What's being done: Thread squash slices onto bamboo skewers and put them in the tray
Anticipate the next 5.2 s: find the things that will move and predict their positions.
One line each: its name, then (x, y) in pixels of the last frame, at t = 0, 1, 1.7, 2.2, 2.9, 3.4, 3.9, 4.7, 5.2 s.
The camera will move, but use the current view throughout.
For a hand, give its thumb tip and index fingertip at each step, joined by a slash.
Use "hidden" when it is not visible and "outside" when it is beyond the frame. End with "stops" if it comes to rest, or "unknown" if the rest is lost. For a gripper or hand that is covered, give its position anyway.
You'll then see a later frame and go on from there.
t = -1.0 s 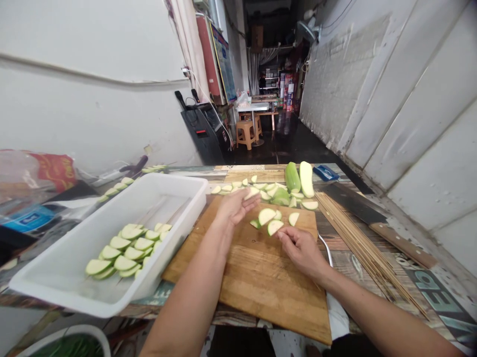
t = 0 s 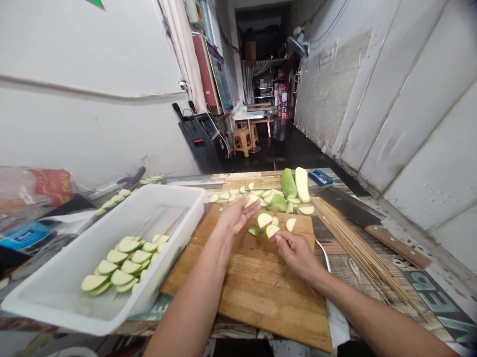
bamboo skewer: (277, 238) (276, 238) (277, 237) (276, 236) (278, 233) (310, 209) (310, 208) (281, 231) (280, 232)
half-moon squash slice: (272, 231) (271, 231) (271, 231) (272, 229) (274, 226) (309, 200) (309, 202) (277, 226) (277, 227)
half-moon squash slice: (264, 220) (264, 220) (264, 219) (265, 218) (267, 215) (306, 191) (308, 193) (269, 216) (268, 216)
half-moon squash slice: (252, 200) (254, 201) (255, 202) (257, 203) (263, 206) (305, 182) (308, 185) (263, 208) (262, 208)
left hand: (248, 197)/(248, 197) (251, 197)/(250, 198) (253, 198)/(251, 198) (256, 199)/(255, 200) (262, 201)/(264, 201) (256, 203)/(256, 196) unknown
right hand: (278, 238)/(272, 245) (276, 237)/(273, 247) (277, 236)/(275, 248) (276, 235)/(277, 248) (278, 232)/(277, 243) (309, 208)/(301, 210) (310, 209)/(301, 212) (282, 232)/(277, 238) (281, 233)/(278, 239)

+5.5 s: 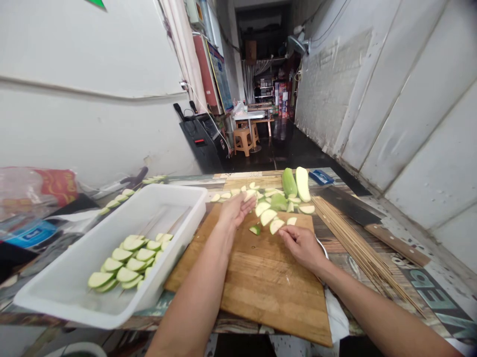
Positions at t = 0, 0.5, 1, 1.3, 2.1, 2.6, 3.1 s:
bamboo skewer: (280, 231) (280, 231) (281, 230) (280, 231) (284, 224) (287, 223) (292, 226)
half-moon squash slice: (277, 226) (276, 226) (277, 226) (277, 225) (280, 218) (284, 217) (286, 220)
half-moon squash slice: (268, 216) (268, 217) (269, 216) (269, 216) (273, 208) (277, 208) (277, 211)
half-moon squash slice: (262, 208) (262, 209) (263, 208) (264, 208) (268, 199) (268, 199) (268, 204)
half-moon squash slice: (250, 194) (251, 196) (254, 197) (257, 199) (262, 192) (261, 189) (258, 197)
left hand: (247, 193)/(246, 194) (249, 193)/(248, 193) (252, 196)/(251, 195) (256, 198)/(255, 197) (257, 189)/(262, 192) (252, 188)/(257, 185) (248, 196)/(254, 192)
right hand: (282, 232)/(278, 239) (282, 232)/(279, 240) (282, 232)/(278, 240) (282, 231)/(278, 240) (285, 224)/(280, 231) (289, 227)/(285, 226) (290, 229)/(286, 229)

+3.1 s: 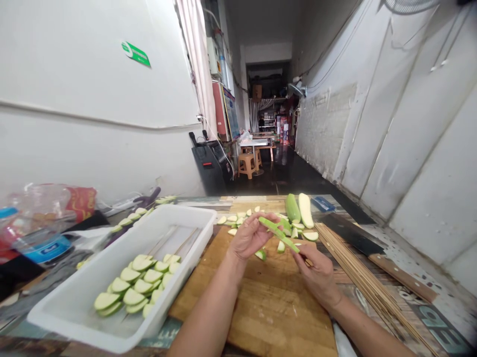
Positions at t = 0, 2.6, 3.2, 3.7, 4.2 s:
bamboo skewer: (297, 251) (148, 245) (143, 254) stops
half-moon squash slice: (291, 245) (152, 240) (146, 250) stops
half-moon squash slice: (282, 236) (158, 235) (154, 242) stops
half-moon squash slice: (274, 228) (163, 230) (162, 236) stops
half-moon squash slice: (265, 221) (168, 225) (169, 229) stops
right hand: (295, 254)/(292, 254) (135, 246)/(138, 249) (110, 267)/(103, 266) (308, 223)/(305, 225) (362, 263)/(361, 264)

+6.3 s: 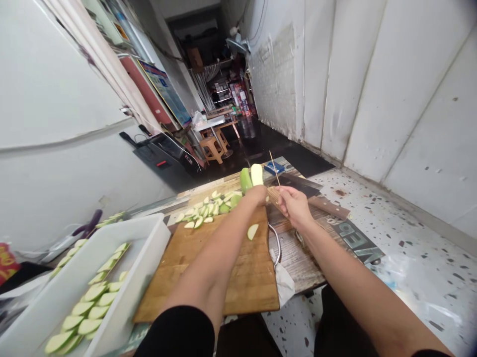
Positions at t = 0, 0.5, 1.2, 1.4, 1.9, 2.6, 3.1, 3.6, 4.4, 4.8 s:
bamboo skewer: (278, 180) (268, 227) (226, 234) stops
half-moon squash slice: (245, 201) (225, 203) (193, 208) (196, 207) (202, 210) stops
left hand: (267, 205)/(265, 201) (223, 197)/(227, 199) (188, 207)/(188, 204) (191, 207)/(191, 204) (198, 210)/(198, 210) stops
right hand: (279, 189)/(276, 189) (252, 209)/(247, 207) (217, 234)/(218, 227) (215, 239)/(216, 232) (217, 234)/(218, 225) (218, 236)/(217, 229) (219, 236)/(218, 229) (219, 236)/(218, 229) (219, 234)/(220, 237) (220, 233)/(220, 238)

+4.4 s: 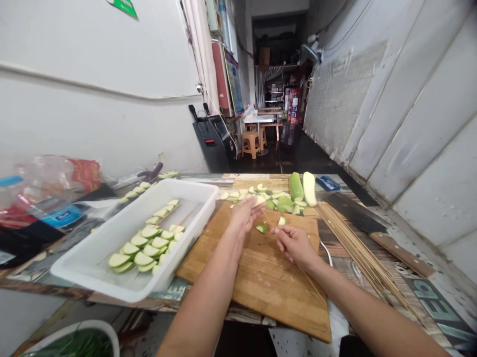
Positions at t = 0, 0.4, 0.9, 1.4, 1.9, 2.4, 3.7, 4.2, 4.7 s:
bamboo skewer: (282, 236) (280, 235) (277, 235) (278, 235) (278, 234) (276, 232) (277, 228) stops
right hand: (275, 230)/(270, 233) (276, 229)/(271, 234) (272, 228)/(267, 233) (273, 226)/(269, 233) (272, 226)/(269, 232) (275, 227)/(272, 235) (277, 225)/(277, 237) (277, 220)/(273, 227) (277, 221)/(274, 230)

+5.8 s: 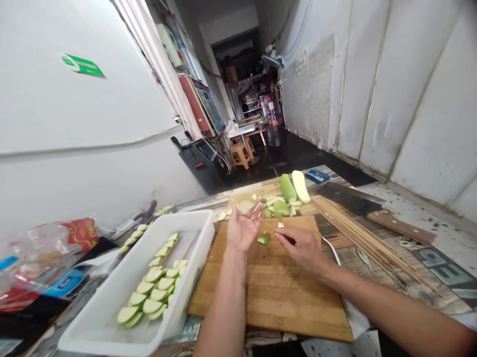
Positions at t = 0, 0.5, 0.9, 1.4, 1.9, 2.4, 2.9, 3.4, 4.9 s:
bamboo skewer: (276, 232) (276, 230) (277, 232) (280, 225) (286, 219) (295, 217) (283, 227) (277, 243) (278, 241)
half-moon squash slice: (246, 206) (249, 206) (251, 211) (275, 217) (282, 212) (291, 209) (279, 221) (272, 238) (272, 237)
half-moon squash slice: hidden hidden hidden hidden hidden hidden (248, 207) (240, 214) (245, 213)
left hand: (235, 204)/(250, 201) (240, 203)/(248, 198) (247, 205)/(250, 203) (271, 212)/(276, 211) (245, 210)/(244, 204) (256, 214)/(259, 206) (247, 207)/(247, 203) (237, 210)/(237, 209) (242, 211)/(239, 209)
right hand: (278, 235)/(272, 235) (278, 234)/(273, 235) (278, 235)/(272, 237) (280, 226)/(279, 235) (285, 217)/(284, 222) (293, 215)/(293, 221) (284, 227)/(282, 234) (278, 243)/(276, 249) (278, 242)/(278, 250)

